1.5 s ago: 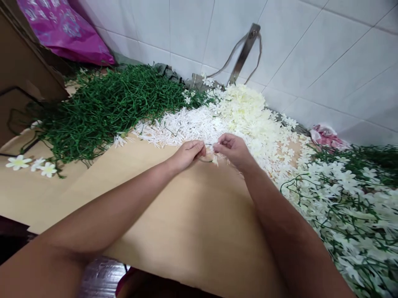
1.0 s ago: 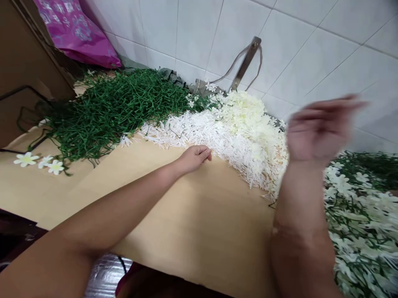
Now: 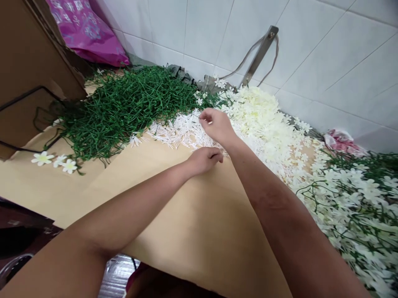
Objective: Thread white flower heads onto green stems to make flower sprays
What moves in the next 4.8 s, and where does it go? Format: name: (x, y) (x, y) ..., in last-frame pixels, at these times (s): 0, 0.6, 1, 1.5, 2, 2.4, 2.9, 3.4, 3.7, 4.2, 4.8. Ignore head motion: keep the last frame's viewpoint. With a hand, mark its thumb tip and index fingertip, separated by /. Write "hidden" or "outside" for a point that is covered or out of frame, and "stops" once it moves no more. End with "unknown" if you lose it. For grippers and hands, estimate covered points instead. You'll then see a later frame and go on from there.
forked green stem: (203, 120) (216, 126) (225, 134) (229, 145) (216, 206) (215, 205) (211, 220) stops
white flower head: hidden hidden hidden hidden hidden hidden hidden (224, 141) (215, 143) (213, 142) (213, 140)
left hand: (220, 156)/(221, 164) (220, 141)/(218, 139) (221, 143)/(217, 141) (220, 143)/(214, 142) (213, 191)/(210, 190) (219, 187)/(214, 191) (220, 198)/(221, 197) (222, 143)/(216, 136) (216, 142)/(209, 143) (209, 139)/(203, 142) (211, 141)/(206, 144)
right hand: (202, 121)/(199, 122) (218, 131)/(222, 126) (225, 129)/(229, 126) (242, 125)/(247, 122) (257, 129)/(256, 128) (228, 125)/(225, 122) (230, 126)/(228, 126) (223, 137)/(225, 140) (214, 138)/(219, 143) (215, 144)/(217, 140) (219, 138)/(218, 139)

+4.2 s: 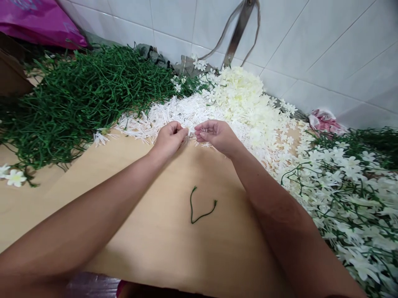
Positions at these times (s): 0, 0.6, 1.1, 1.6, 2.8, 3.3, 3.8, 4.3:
forked green stem: (194, 219) (194, 219) (194, 219) (194, 219) (194, 219) (181, 198) (186, 166) (184, 160)
white flower head: (192, 132) (192, 131) (193, 133) (195, 134) (200, 139) (199, 139) (202, 145) (202, 145)
left hand: (188, 130)/(181, 134) (191, 132)/(185, 136) (191, 133)/(186, 137) (194, 135)/(190, 139) (197, 185)/(182, 181) (195, 177)/(191, 177) (197, 150)/(194, 147) (200, 147)/(195, 146)
right hand: (195, 135)/(196, 130) (197, 128)/(197, 129) (198, 129)/(198, 133) (196, 132)/(196, 135) (196, 136)/(202, 133) (196, 139)/(200, 136) (202, 147)/(204, 145) (203, 146)/(207, 144)

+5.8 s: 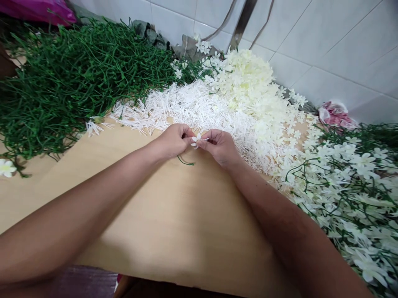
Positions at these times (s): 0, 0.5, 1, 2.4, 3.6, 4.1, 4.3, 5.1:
white flower head: (197, 141) (202, 137) (200, 141) (202, 138) (203, 145) (200, 144) (201, 139) (203, 140)
left hand: (196, 142)/(194, 141) (202, 138)/(196, 145) (202, 145)/(196, 151) (205, 141)/(197, 151) (210, 147)/(196, 154) (206, 145)/(197, 151) (208, 141)/(199, 148) (203, 138)/(195, 148)
right hand: (192, 144)/(200, 143) (201, 139)/(205, 140) (198, 147)/(203, 145) (204, 138)/(208, 141) (201, 151)/(207, 147) (201, 144)/(206, 144) stops

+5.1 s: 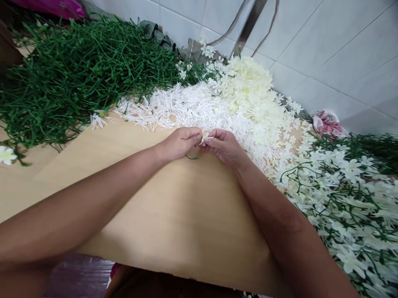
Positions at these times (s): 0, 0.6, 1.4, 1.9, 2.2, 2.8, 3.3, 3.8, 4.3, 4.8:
forked green stem: (189, 156) (191, 159) (183, 164) stops
white flower head: (205, 138) (204, 139) (211, 166) stops
left hand: (205, 136)/(196, 146) (201, 140)/(196, 148) (197, 150)/(191, 153) (199, 144)/(194, 149) (199, 142)/(195, 147) (198, 141)/(196, 146) (202, 127)/(196, 128) (196, 127)/(191, 130) (197, 130)/(193, 132) (195, 126)/(193, 122)
right hand: (204, 140)/(207, 140) (201, 142)/(208, 141) (216, 149)/(215, 148) (210, 118)/(212, 118) (257, 100)/(264, 96) (241, 111)/(246, 111) (200, 123)/(204, 123) (202, 126)/(203, 123) (202, 127)/(200, 131) (201, 126)/(201, 126)

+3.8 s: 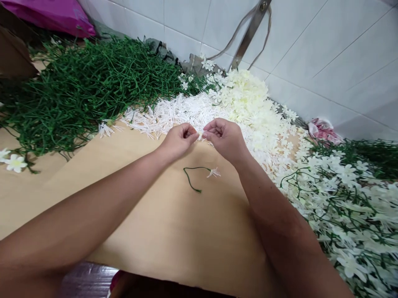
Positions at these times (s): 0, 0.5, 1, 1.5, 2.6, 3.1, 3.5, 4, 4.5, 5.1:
forked green stem: (187, 171) (187, 171) (187, 171) (187, 171) (206, 165) (187, 153) (186, 152) (186, 153) (185, 156) (185, 158)
white flower head: (214, 172) (214, 172) (214, 172) (214, 172) (220, 164) (210, 158) (202, 157) (201, 160) (199, 162) (199, 163)
white flower head: (201, 134) (201, 137) (201, 135) (199, 132) (221, 128) (204, 135) (202, 136) (200, 136) (197, 139) (194, 142)
left hand: (199, 135)/(195, 137) (199, 137)/(196, 140) (198, 134)/(196, 130) (200, 134)/(196, 134) (201, 172)/(202, 177) (198, 135)/(196, 137) (197, 134)/(193, 136) (196, 134)/(193, 137) (193, 137)/(192, 139) (194, 141)/(191, 141)
right hand: (205, 134)/(205, 131) (205, 135)/(203, 138) (203, 134)/(203, 134) (194, 135)/(200, 129) (220, 121)/(223, 123) (205, 133)/(208, 134) (203, 133)/(206, 135) (199, 136)/(205, 137) (195, 139)/(202, 140) (189, 143)/(198, 144)

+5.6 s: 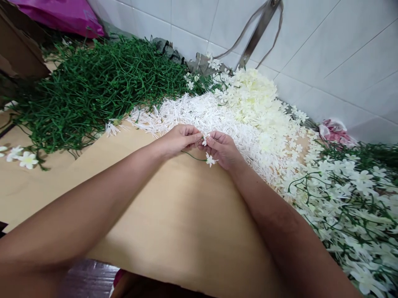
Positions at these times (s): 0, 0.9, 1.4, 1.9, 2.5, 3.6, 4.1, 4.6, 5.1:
white flower head: (210, 160) (210, 161) (216, 149) hidden hidden hidden hidden hidden hidden
forked green stem: hidden hidden hidden hidden hidden (200, 136) (201, 159) (200, 165) (200, 165)
white flower head: hidden hidden hidden hidden hidden hidden hidden (225, 129) (205, 134)
left hand: (206, 136)/(200, 141) (203, 140)/(199, 148) (211, 136)/(199, 148) (213, 137)/(205, 148) (211, 142)/(209, 148) (210, 133)/(205, 139) (213, 153)/(208, 159) (203, 145)/(211, 136) (205, 136)/(203, 137)
right hand: (206, 138)/(207, 140) (203, 143)/(208, 143) (206, 142)/(211, 138) (323, 106)/(308, 97) (225, 101)/(220, 103) (224, 128)/(225, 126) (224, 134)/(226, 135) (226, 129)/(230, 130) (209, 135)/(209, 133)

